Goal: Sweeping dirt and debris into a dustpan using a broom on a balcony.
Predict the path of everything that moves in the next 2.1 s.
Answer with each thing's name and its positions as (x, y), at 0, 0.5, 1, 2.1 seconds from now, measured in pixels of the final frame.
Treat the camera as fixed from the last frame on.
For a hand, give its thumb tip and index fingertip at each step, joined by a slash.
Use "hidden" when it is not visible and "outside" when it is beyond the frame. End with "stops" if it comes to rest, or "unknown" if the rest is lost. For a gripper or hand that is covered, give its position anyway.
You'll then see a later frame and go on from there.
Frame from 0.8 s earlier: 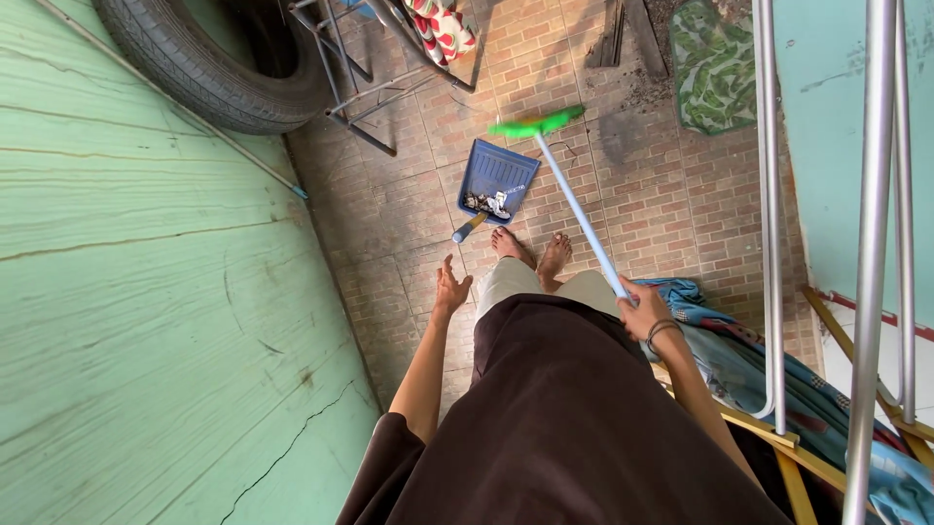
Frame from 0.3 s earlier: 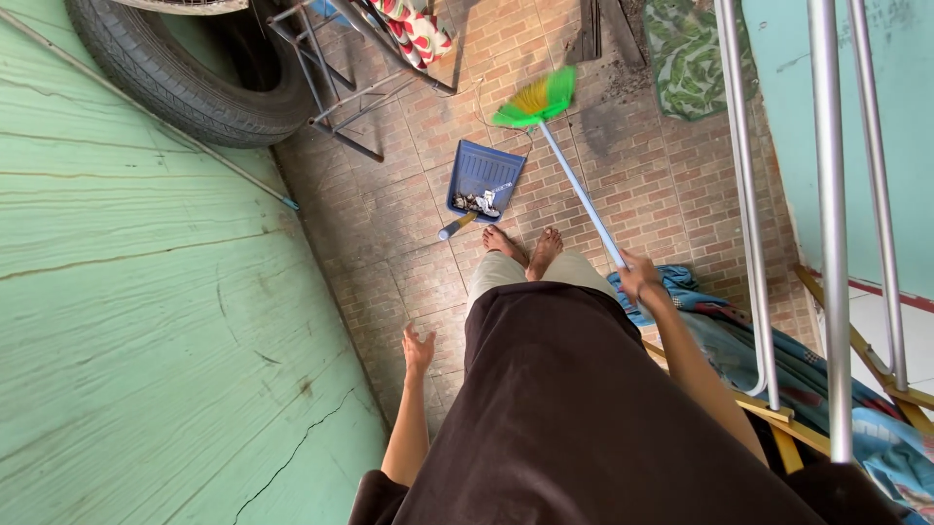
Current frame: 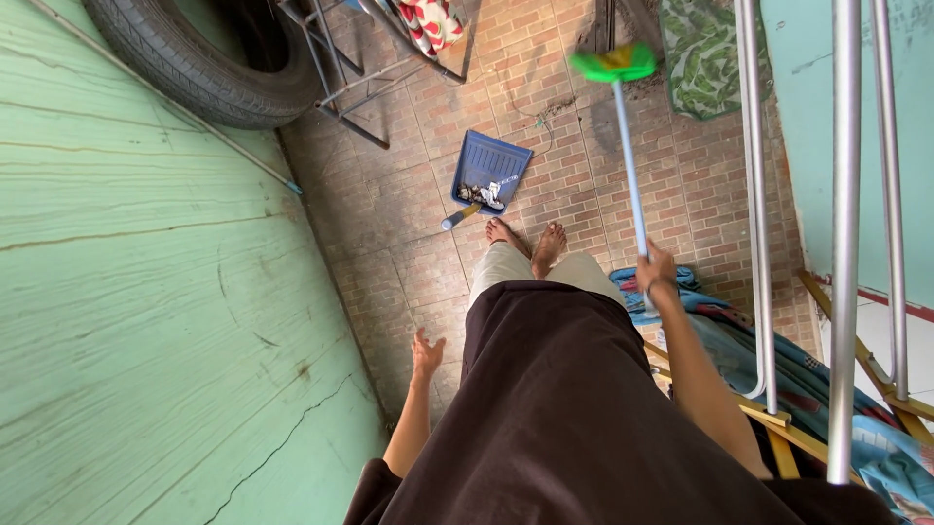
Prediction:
green broom with pale blue handle: (626, 146) (640, 130) (603, 145) (627, 207)
right hand: (641, 255)/(646, 236) (627, 220)/(638, 202) (632, 261)/(636, 239) (661, 339)/(663, 318)

